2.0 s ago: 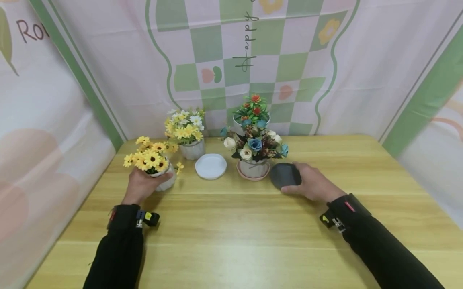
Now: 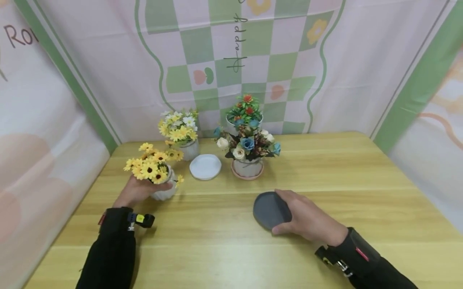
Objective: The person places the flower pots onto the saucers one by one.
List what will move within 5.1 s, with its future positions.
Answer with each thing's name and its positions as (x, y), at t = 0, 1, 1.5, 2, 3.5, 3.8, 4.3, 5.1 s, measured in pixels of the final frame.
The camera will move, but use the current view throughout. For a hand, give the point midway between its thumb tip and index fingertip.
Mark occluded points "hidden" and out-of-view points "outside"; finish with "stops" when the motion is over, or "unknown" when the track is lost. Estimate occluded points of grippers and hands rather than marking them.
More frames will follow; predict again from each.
pot of yellow daisies with dark centers: (156, 173) (164, 182) (172, 185) (181, 189) (210, 197) (217, 198) (226, 197) (265, 187)
left hand: (177, 173) (185, 186) (192, 191) (200, 195) (230, 200) (235, 196) (246, 196) (285, 187)
right hand: (282, 209) (282, 208) (282, 209) (282, 209) (282, 209) (282, 210) (283, 209) (287, 200)

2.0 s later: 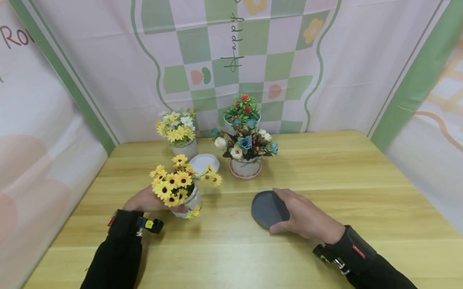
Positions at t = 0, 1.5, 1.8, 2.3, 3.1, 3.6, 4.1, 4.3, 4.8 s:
pot of yellow daisies with dark centers: (179, 189) (208, 197) (214, 198) (224, 196) (262, 186) (275, 189) (276, 193) stops
dark gray saucer: (270, 210) (270, 210) (270, 210) (271, 210) (274, 215) (275, 218) (270, 222) stops
left hand: (198, 195) (227, 199) (233, 196) (243, 195) (283, 186) (293, 189) (295, 198) (297, 199) (286, 216)
right hand: (280, 208) (280, 208) (280, 208) (281, 208) (285, 199) (283, 205) (287, 223) (284, 220) (292, 229)

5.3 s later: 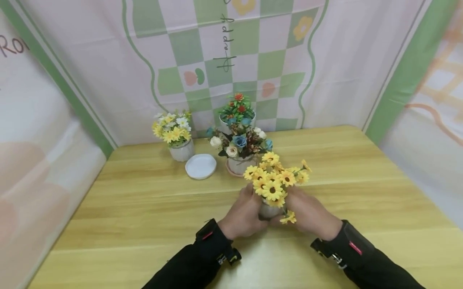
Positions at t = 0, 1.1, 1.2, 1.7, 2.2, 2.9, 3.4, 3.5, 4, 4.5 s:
pot of yellow daisies with dark centers: (272, 189) (294, 179) (295, 178) (296, 169) (295, 160) (292, 150) (289, 143) stops
dark gray saucer: (267, 216) hidden hidden hidden hidden hidden hidden hidden (286, 166) (286, 164)
left hand: (277, 216) (293, 203) (293, 201) (296, 189) (297, 175) (295, 163) (292, 155) (291, 154) (289, 153) (288, 164)
right hand: (302, 218) (324, 208) (325, 207) (322, 197) (306, 188) (304, 177) (301, 170) (301, 169) (300, 166) (301, 159)

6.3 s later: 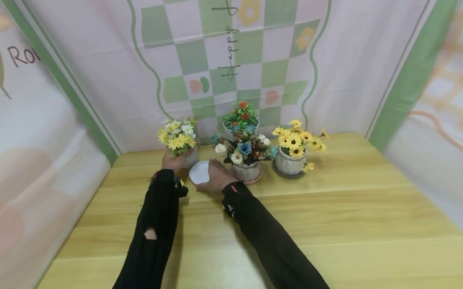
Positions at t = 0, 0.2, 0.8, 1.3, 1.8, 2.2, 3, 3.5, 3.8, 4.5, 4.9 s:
white saucer: (204, 173) (204, 173) (204, 174) (204, 175) (207, 181) (211, 189) (220, 203) (229, 205) (241, 204) (259, 201) (259, 201)
right hand: (213, 171) (213, 174) (212, 178) (213, 178) (217, 183) (223, 187) (232, 203) (241, 203) (254, 203) (272, 202) (272, 202)

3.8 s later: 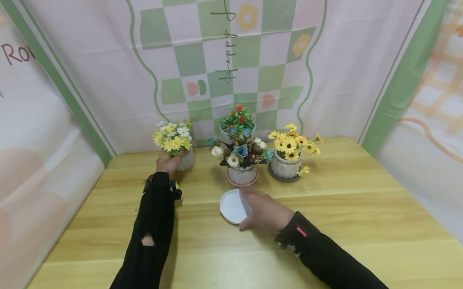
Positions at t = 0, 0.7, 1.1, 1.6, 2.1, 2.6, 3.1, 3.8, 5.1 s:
pot of yellow, white and pink flowers: (176, 145) (176, 146) (177, 146) (177, 149) (176, 152) (175, 156) (176, 160) (175, 169) (179, 182)
white saucer: (237, 206) (255, 204) stops
left hand: (189, 144) (189, 145) (190, 145) (189, 147) (189, 151) (189, 153) (189, 159) (182, 169) (175, 187)
right hand: (250, 205) (267, 204) (267, 204) unknown

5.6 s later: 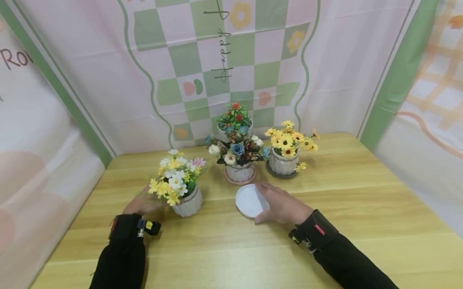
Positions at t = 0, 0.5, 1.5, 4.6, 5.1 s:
pot of yellow, white and pink flowers: (180, 184) (186, 185) (200, 189) hidden (253, 187)
white saucer: (253, 201) (253, 201) (253, 201) (254, 216) (255, 216)

